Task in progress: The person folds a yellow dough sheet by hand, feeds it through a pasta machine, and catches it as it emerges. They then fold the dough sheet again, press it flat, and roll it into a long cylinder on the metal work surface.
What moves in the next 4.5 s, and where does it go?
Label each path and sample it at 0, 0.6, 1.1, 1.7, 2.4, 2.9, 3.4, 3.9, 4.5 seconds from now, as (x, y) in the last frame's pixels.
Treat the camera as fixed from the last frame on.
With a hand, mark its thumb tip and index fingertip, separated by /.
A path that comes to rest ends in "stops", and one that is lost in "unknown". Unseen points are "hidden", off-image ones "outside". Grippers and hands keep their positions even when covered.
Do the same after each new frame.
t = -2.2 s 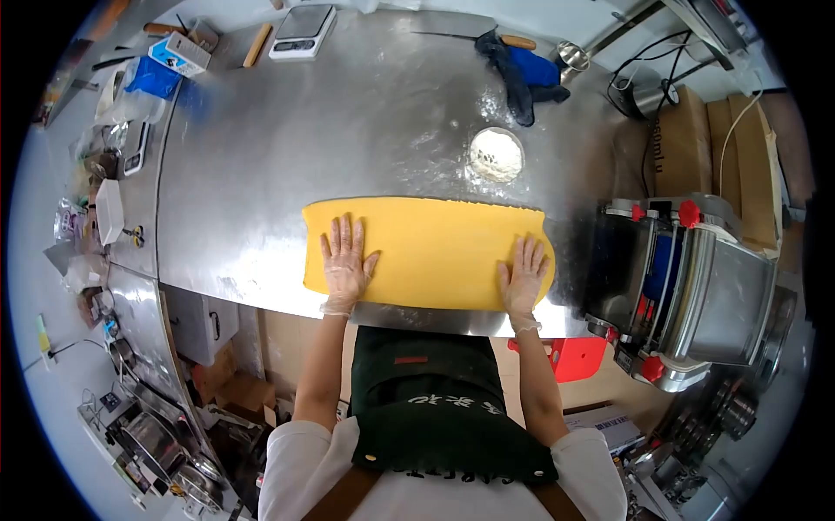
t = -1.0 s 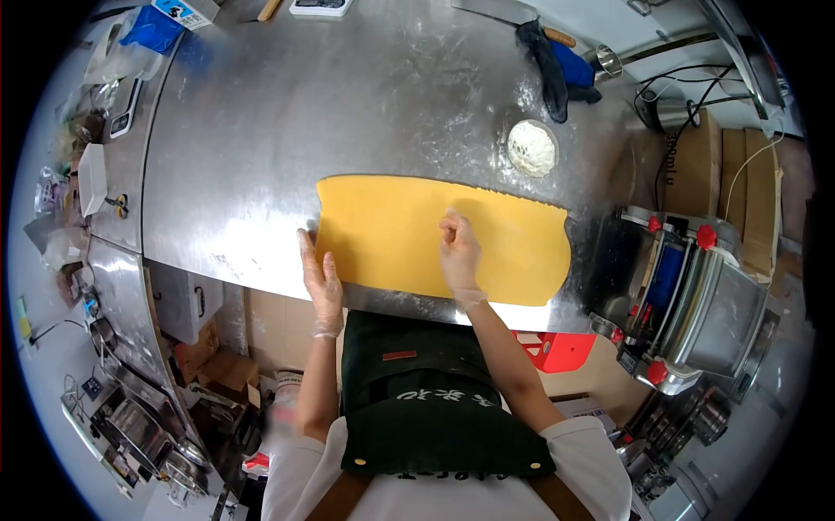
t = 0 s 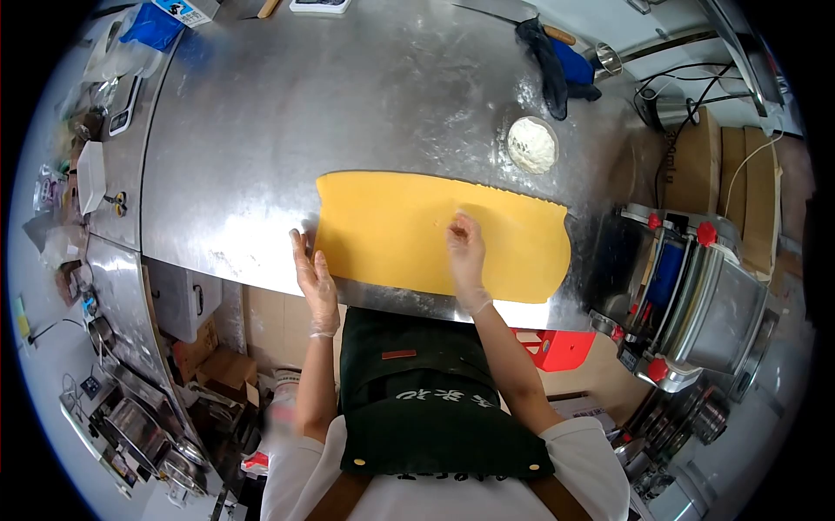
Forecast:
yellow dough sheet: (440, 234) (440, 234) (440, 234) (468, 237) (484, 243) (482, 241) (479, 240) (454, 235) (460, 238)
left hand: (321, 251)/(295, 230) (340, 246)/(316, 223) (322, 244)/(304, 226) (442, 260)/(440, 257) (466, 240)/(464, 201) (456, 276)/(452, 233) (491, 283)/(489, 254) (454, 248)/(445, 222) (489, 257)/(488, 217)
right hand: (450, 230)/(457, 214) (509, 277)/(499, 259) (522, 427)/(510, 416) (486, 253)/(476, 248) (483, 257)/(507, 235) (536, 273)/(553, 263) (536, 282)/(543, 275) (476, 270)/(491, 239) (515, 155)/(517, 149)

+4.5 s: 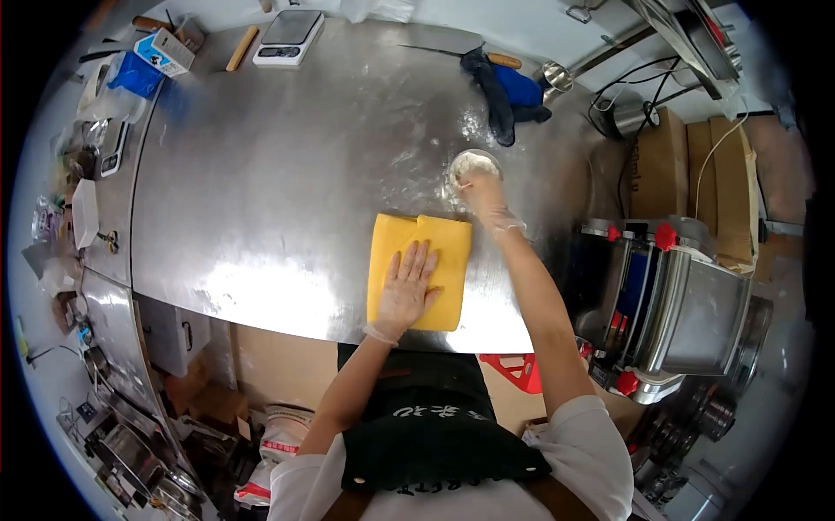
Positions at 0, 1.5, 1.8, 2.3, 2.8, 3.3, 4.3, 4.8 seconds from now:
yellow dough sheet: (419, 271) (423, 271) (441, 268) (422, 268) stops
left hand: (439, 288)/(434, 249) (401, 274)/(391, 252) (406, 287)/(404, 257) (393, 291)/(413, 273) (459, 314)/(461, 272) (364, 279)/(342, 250) (365, 261)/(358, 248) (402, 264)/(400, 255)
right hand: (461, 187)/(464, 181) (455, 253)/(457, 243) (466, 306)/(476, 274) (464, 309)/(447, 294) (461, 187)/(458, 181) (420, 303)/(422, 264) (379, 303)/(378, 269) (453, 262)/(452, 251)

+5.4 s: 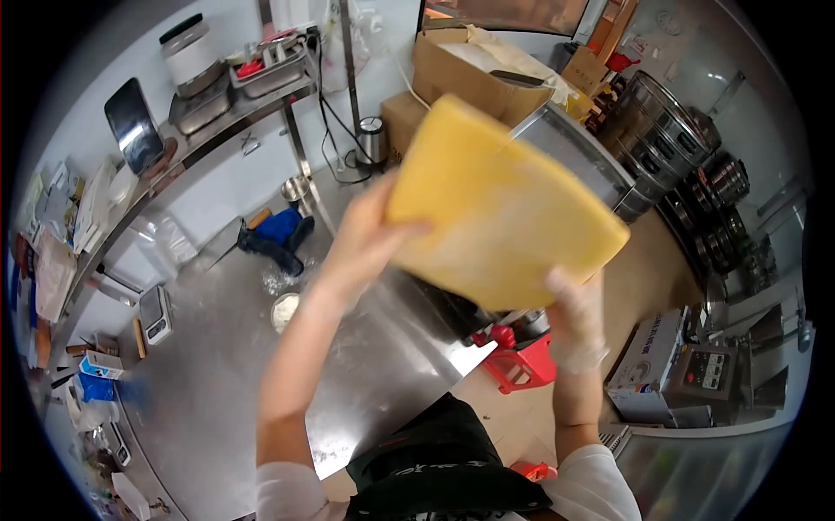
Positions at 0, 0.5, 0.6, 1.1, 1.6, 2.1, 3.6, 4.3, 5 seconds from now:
yellow dough sheet: (502, 208) (551, 179) (548, 181) (527, 200) (520, 201) (514, 206) (495, 220) (479, 247) (455, 274)
left hand: (428, 228)/(423, 181) (535, 148)/(534, 133) (532, 152)/(531, 135) (553, 206)/(558, 159) (401, 219)/(386, 209) (455, 266)/(466, 262) (438, 284)/(439, 276) (424, 297)/(424, 288) (410, 310)/(409, 302)
right hand: (538, 274)/(541, 228) (601, 176)/(594, 165) (592, 181)/(590, 167) (579, 197)/(590, 169) (572, 202)/(581, 175) (556, 195)/(576, 160) (532, 184)/(534, 164) (546, 178)/(547, 157) (541, 178)/(541, 157)

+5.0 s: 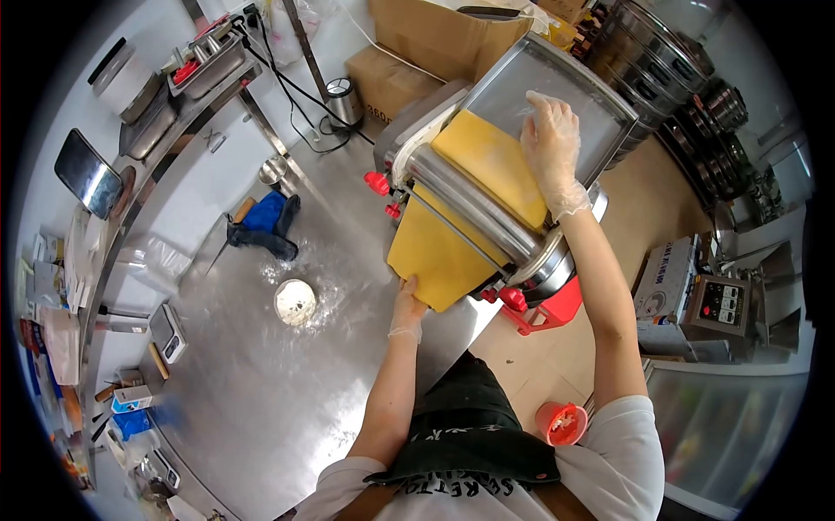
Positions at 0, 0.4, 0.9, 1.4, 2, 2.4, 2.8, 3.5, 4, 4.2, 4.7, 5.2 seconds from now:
yellow dough sheet: (454, 228) (446, 240) (436, 252) (428, 265) (421, 278) (409, 291) hidden hidden (331, 389) (329, 392) (341, 378) (341, 371)
left hand: (413, 273)/(412, 264) (404, 284)/(403, 273) (394, 297)/(392, 287) (382, 309)/(383, 298) (383, 318)/(400, 309) (349, 355)/(364, 341) unknown
right hand: (533, 118)/(529, 96) (499, 138)/(486, 123) (493, 145)/(480, 128) (433, 327)/(429, 329) (418, 342)/(407, 336) unknown

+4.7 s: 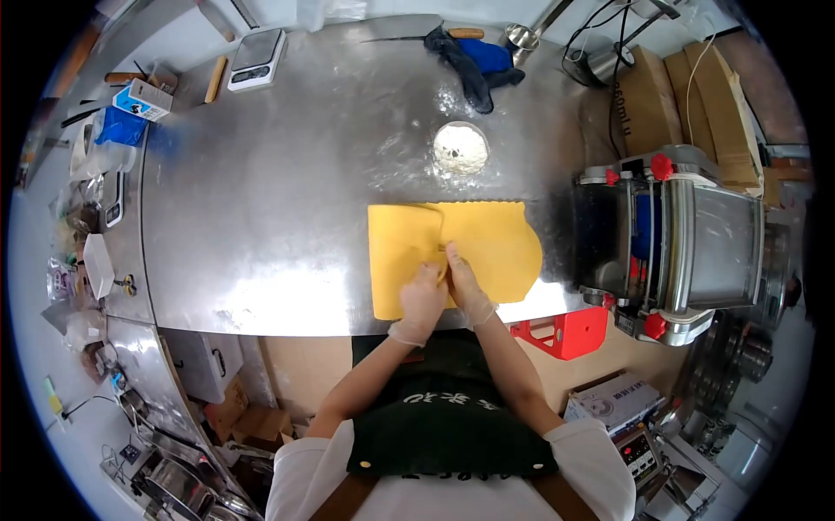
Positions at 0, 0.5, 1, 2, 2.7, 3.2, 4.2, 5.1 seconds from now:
yellow dough sheet: (450, 255) (464, 251) (462, 252) (423, 255) (422, 252) (421, 253) (429, 258) (425, 243)
left hand: (440, 274)/(435, 269) (423, 255)/(408, 222) (427, 282)/(406, 243) (397, 266)/(387, 252) (390, 262)/(368, 235) (348, 271)/(328, 253) (401, 272)/(395, 250) (461, 282)/(456, 239)
right hand: (446, 246)/(431, 244) (450, 264)/(463, 241) (492, 273)/(505, 253) (431, 274)/(440, 237) (451, 166)/(446, 163) (416, 299)/(402, 266) (455, 254)/(455, 228) (454, 162)/(448, 151)

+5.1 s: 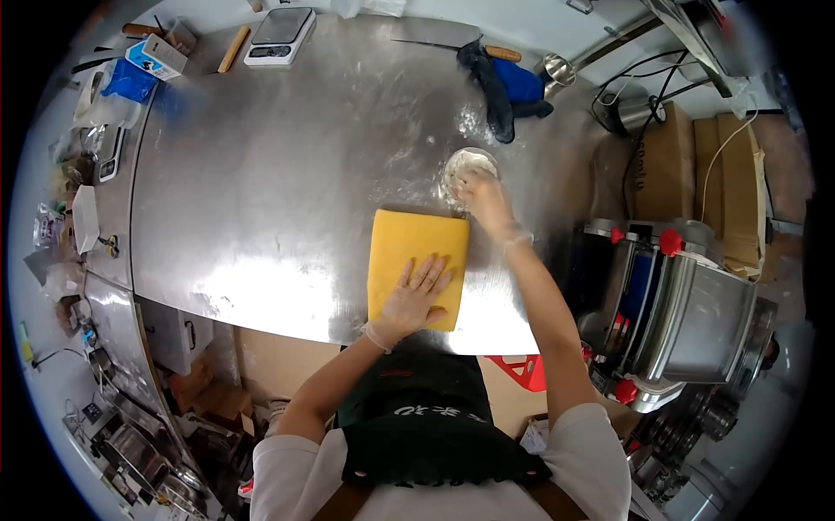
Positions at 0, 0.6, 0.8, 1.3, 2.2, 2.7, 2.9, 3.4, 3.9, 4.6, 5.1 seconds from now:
yellow dough sheet: (417, 268) (416, 270) (417, 270) (416, 271) (743, 367) (724, 333) (712, 331) (706, 329) (719, 340) (698, 320) (692, 317)
left hand: (445, 313)/(449, 270) (346, 276)/(326, 250) (326, 291)/(310, 267) (385, 266)/(371, 255) (740, 343)/(751, 315) (737, 309)/(736, 300) (727, 310)/(730, 296) (705, 345)/(734, 322) (627, 266)/(624, 268) (633, 292)/(634, 281) (622, 287)/(622, 276)
right hand: (463, 190)/(459, 178) (388, 278)/(383, 244) (423, 303)/(420, 269) (437, 278)/(458, 252) (723, 406)/(732, 386) (733, 367)/(738, 358) (722, 360)/(729, 352) (715, 349)/(733, 349) (736, 325)/(757, 329) (728, 320)/(743, 321) (726, 319)/(741, 318)

